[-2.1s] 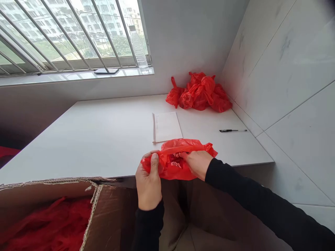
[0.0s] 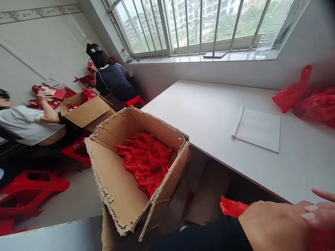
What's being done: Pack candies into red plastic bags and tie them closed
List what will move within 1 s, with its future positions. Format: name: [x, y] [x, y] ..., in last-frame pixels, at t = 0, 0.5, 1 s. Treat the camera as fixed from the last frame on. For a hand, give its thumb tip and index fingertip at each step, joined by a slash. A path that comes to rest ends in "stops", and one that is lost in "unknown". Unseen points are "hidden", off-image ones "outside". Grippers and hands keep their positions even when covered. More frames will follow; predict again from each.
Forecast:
red plastic candy bag: [236, 208] [247, 196] [272, 189]
left hand: outside [285, 191]/[302, 205] [282, 194]/[297, 197]

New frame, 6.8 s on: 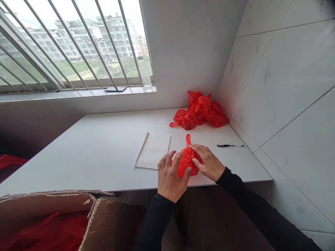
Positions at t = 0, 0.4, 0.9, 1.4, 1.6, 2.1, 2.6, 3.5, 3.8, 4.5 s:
red plastic candy bag: [187, 161] [184, 165] [184, 163] [182, 170] [185, 171] [183, 173] [178, 169] [181, 174] [176, 174] [181, 175]
left hand: [185, 166]/[182, 155] [168, 163]/[165, 157] [166, 163]/[166, 157] [162, 169]/[161, 171] [171, 170]/[162, 172] [169, 179]/[165, 171] [156, 165]/[161, 164] [166, 180]/[164, 168] [159, 178]/[160, 172] [163, 183]/[155, 172]
right hand: [195, 159]/[188, 151] [202, 155]/[198, 154] [198, 162]/[200, 149] [206, 171]/[202, 164] [201, 169]/[201, 168] [200, 170]/[203, 154] [196, 150]/[193, 155] [197, 160]/[193, 159] [193, 153]/[187, 148] [207, 158]/[202, 153]

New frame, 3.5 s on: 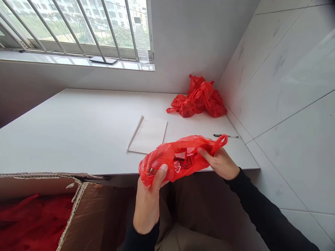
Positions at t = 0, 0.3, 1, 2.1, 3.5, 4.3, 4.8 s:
red plastic candy bag: [179, 159] [174, 158] [179, 160] [191, 157] [193, 185] [168, 171] [163, 175]
left hand: [164, 165]/[160, 152] [156, 162]/[155, 156] [159, 167]/[150, 156] [162, 184]/[152, 161] [117, 168]/[138, 179] [203, 185]/[207, 160] [179, 156]/[195, 155]
right hand: [196, 146]/[191, 145] [196, 137]/[188, 132] [208, 144]/[201, 140] [214, 145]/[204, 134] unknown

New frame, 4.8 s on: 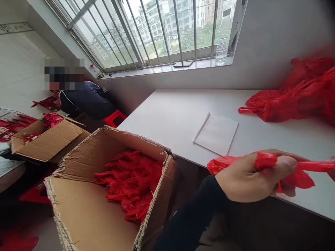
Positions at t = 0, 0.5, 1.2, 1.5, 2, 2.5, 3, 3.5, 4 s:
red plastic candy bag: [251, 169] [256, 167] [265, 159] [244, 155] [251, 163] [237, 158] [233, 156] [232, 157] [234, 159]
left hand: [292, 157]/[320, 166] [272, 174]/[283, 169] [257, 150]/[277, 139] [220, 149]/[224, 141] [239, 156]/[238, 140] [232, 158]/[236, 144] stops

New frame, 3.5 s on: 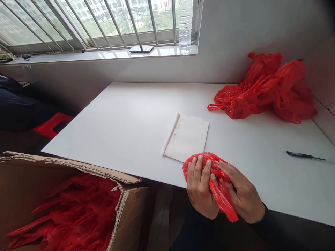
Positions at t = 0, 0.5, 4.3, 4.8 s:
red plastic candy bag: [208, 176] [211, 178] [42, 242] hidden
left hand: [208, 175]/[210, 161] [209, 177]/[211, 162] [50, 236]/[40, 240] unknown

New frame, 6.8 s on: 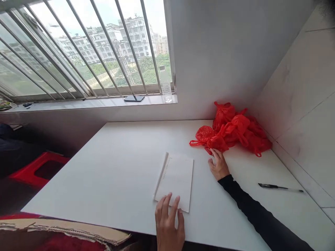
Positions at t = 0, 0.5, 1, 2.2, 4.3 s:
red plastic candy bag: [210, 139] [211, 172] [202, 211] [186, 211] [186, 226]
white notepad: [174, 181] [168, 162] [171, 163] stops
left hand: [175, 211]/[179, 197] [178, 186]/[179, 175] [189, 217]/[193, 217] [161, 224]/[162, 218] [155, 250]/[144, 223]
right hand: [210, 158]/[209, 148] [216, 200]/[210, 189] [214, 219]/[214, 215] [207, 230]/[199, 217] unknown

